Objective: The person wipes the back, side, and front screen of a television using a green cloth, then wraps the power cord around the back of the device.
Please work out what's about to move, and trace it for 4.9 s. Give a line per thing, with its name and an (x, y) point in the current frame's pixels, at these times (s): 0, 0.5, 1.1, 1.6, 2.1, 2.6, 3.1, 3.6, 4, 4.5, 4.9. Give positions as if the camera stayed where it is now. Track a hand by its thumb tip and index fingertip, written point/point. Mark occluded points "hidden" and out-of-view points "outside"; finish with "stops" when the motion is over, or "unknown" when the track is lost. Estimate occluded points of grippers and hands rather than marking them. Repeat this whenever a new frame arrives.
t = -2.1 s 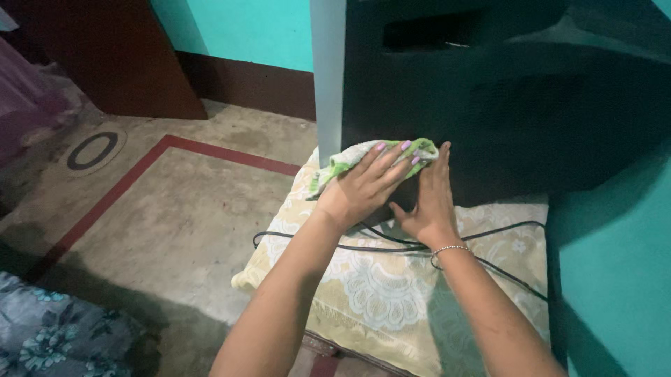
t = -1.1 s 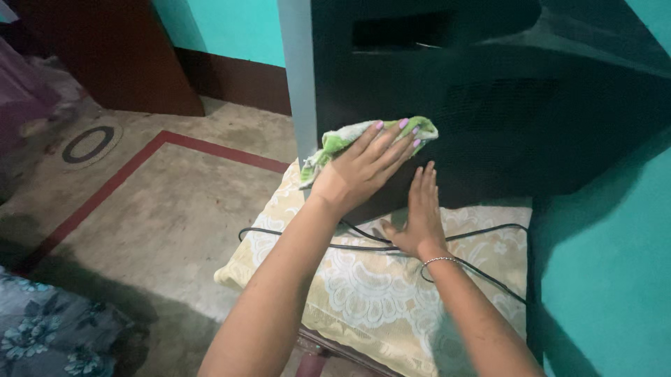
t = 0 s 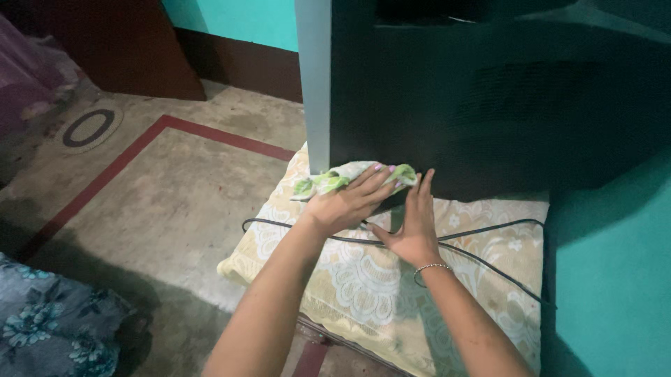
green and white cloth: (351, 177) (340, 183) (367, 183) (348, 199) (340, 234) (324, 214) (311, 208) (306, 212) (302, 215) (289, 215) (277, 213)
black power cord: (372, 242) (372, 242) (372, 242) (372, 242) (372, 242) (388, 221) (414, 211) (410, 208) (417, 212) (411, 213) (411, 221)
left hand: (368, 205)/(393, 181) (355, 211)/(376, 190) (388, 205)/(408, 184) (370, 223)/(378, 207) (348, 264)/(371, 254) (345, 246)/(360, 227) (330, 238)/(347, 219) (329, 230)/(347, 209) (324, 240)/(342, 225) (311, 247)/(319, 235) (310, 244)/(324, 228)
right hand: (371, 229)/(421, 173) (373, 249)/(407, 204) (378, 250)/(409, 207) (381, 250)/(408, 205) (381, 259)/(405, 203) (382, 253)/(387, 230) (384, 250)/(397, 213) (379, 246)/(396, 212) (382, 248)/(399, 212) (383, 248)/(402, 214) (384, 250)/(402, 224)

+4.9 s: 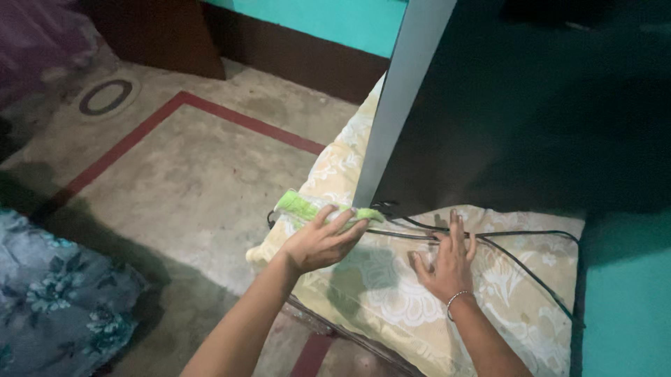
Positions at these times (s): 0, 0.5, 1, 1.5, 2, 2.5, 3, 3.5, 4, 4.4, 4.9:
green and white cloth: (315, 210) (372, 134) (388, 91) (378, 123) (367, 145) (360, 166) (351, 183) (346, 196) (343, 204) (337, 210) (333, 217)
black power cord: (472, 235) (449, 242) stops
left hand: (346, 245)/(362, 230) (393, 166)/(418, 141) (413, 119)/(434, 86) (395, 143)/(416, 121) (386, 166)/(399, 144) (376, 187)/(389, 168) (368, 203)/(378, 187) (360, 217)/(372, 198) (355, 226)/(366, 205) (354, 232)/(364, 211) (355, 240)/(365, 219)
right hand: (416, 256)/(437, 232) (415, 216)/(441, 180) (408, 147)/(458, 87) (404, 157)/(448, 107) (392, 174)/(426, 133) (384, 194)/(415, 159) (374, 208)/(404, 174) (374, 241)/(395, 198) (367, 259)/(390, 207) (366, 262)/(392, 212) (371, 261)/(395, 214)

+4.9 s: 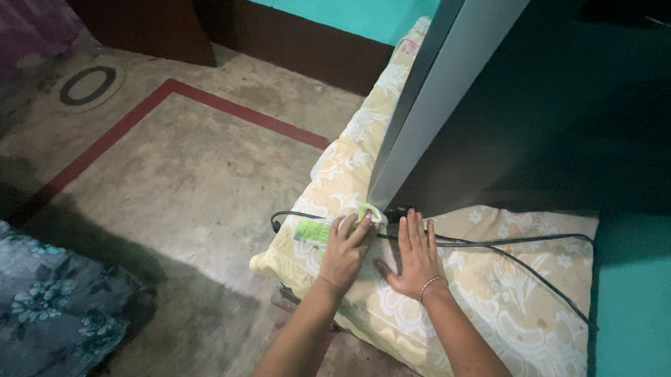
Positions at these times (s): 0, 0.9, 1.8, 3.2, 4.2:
green and white cloth: (341, 222) (336, 230) (326, 227) (435, 266) (446, 268)
black power cord: (461, 243) (461, 243) (461, 243) (544, 334) (558, 337)
left hand: (366, 246)/(376, 224) (367, 247)/(372, 231) (368, 244)/(365, 239) (402, 233)/(410, 230) (408, 229)/(419, 231)
right hand: (381, 266)/(407, 216) (382, 263)/(406, 216) (384, 259)/(403, 219) (443, 278)/(447, 262) (468, 283)/(473, 264)

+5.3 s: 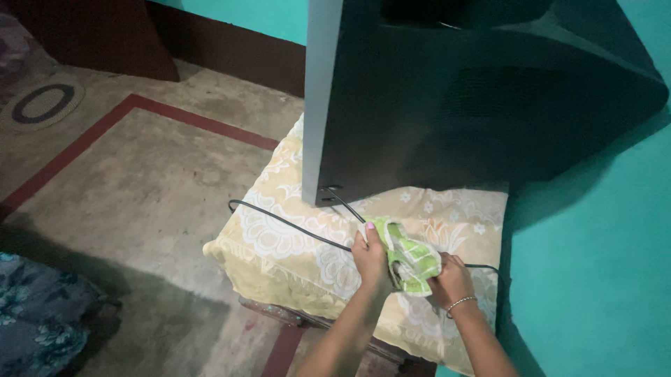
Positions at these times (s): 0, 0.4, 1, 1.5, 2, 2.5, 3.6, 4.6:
green and white cloth: (405, 257) (434, 262) (429, 194) (422, 163) (434, 173) (423, 182) (409, 212) (412, 220)
black power cord: (440, 270) (471, 277) (480, 254) (452, 206) (458, 221) (390, 213) (387, 180) (394, 182)
left hand: (370, 226)/(382, 228) (394, 230)/(406, 233) (387, 171)/(408, 164) (383, 146)/(405, 133) (394, 151)/(418, 143) (403, 162)/(415, 160) (375, 189)/(380, 179) (361, 189)/(368, 182)
right hand: (428, 276)/(427, 267) (455, 277)/(460, 261) (495, 249)/(506, 252) (454, 208)/(476, 204) (431, 230)/(464, 217) (434, 192)/(445, 161) (397, 186)/(393, 172) (418, 207)/(410, 177)

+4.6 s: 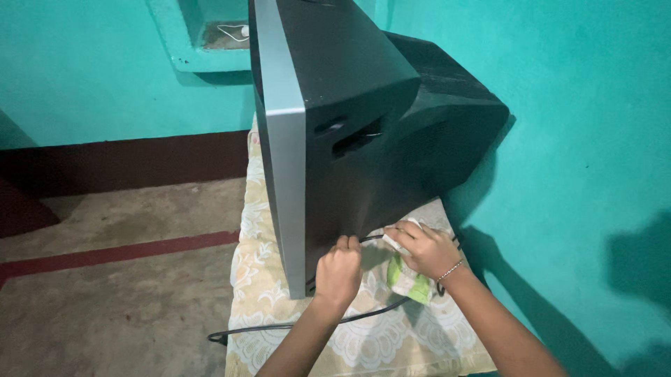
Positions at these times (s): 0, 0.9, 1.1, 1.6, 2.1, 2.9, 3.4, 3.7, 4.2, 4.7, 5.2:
green and white cloth: (407, 266) (430, 261) (430, 260) (433, 259) (447, 258) (456, 219) (456, 224) (465, 233) (475, 218) (495, 195) (523, 131)
black power cord: (372, 238) (404, 224) (403, 223) (399, 219) (402, 216) (429, 186) (422, 184) (425, 188) (438, 170) (443, 152) (574, 82)
left hand: (349, 258)/(353, 250) (396, 242)/(395, 235) (388, 237)/(392, 234) (364, 236)/(371, 230) (361, 224)/(359, 222) (405, 196)/(408, 193) (384, 195)/(390, 184) (376, 196)/(382, 184) (413, 290)/(394, 260) (441, 238)/(435, 232) (516, 176)/(525, 158)
right hand: (403, 251)/(388, 231) (427, 241)/(410, 222) (429, 238)/(411, 220) (427, 234)/(421, 216) (439, 233)/(439, 217) (457, 201)/(448, 182) (444, 199)/(448, 182) (457, 207)/(462, 190) (473, 186)/(481, 170) (477, 162)/(480, 145) (513, 150)/(500, 125)

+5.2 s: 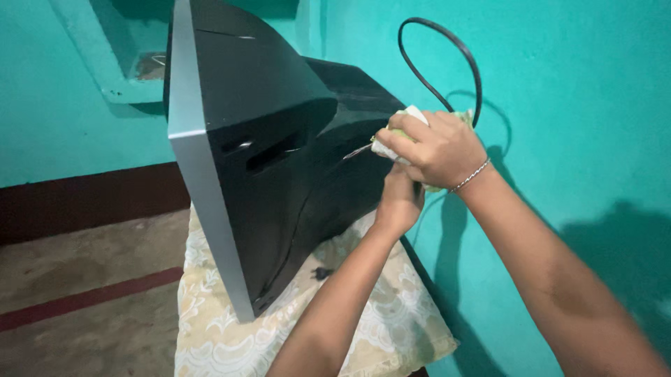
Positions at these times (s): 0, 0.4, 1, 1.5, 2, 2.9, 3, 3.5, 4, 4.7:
green and white cloth: (404, 141) (411, 186) (400, 222) (420, 226) (423, 234) (424, 227) (423, 229) (436, 237) (435, 229) (444, 214)
black power cord: (440, 99) (375, 163) (383, 179) (386, 179) (387, 175) (406, 170) (404, 168) (396, 159) (402, 154) (409, 130)
left hand: (419, 179)/(423, 163) (385, 225)/(384, 195) (365, 193)/(374, 168) (354, 189)/(361, 171) (339, 182)/(346, 165) (380, 178)/(386, 162) (373, 171)/(382, 156) (347, 143)/(353, 135) (362, 135)/(363, 129) (367, 116)/(372, 111)
right hand: (401, 158)/(384, 138) (400, 170)/(395, 154) (390, 187)/(392, 173) (411, 194)/(414, 177) (419, 200)/(423, 184) (418, 192)/(423, 175) (418, 191)/(424, 174) (434, 203)/(435, 189) (436, 190)/(433, 180) (442, 166)/(426, 172)

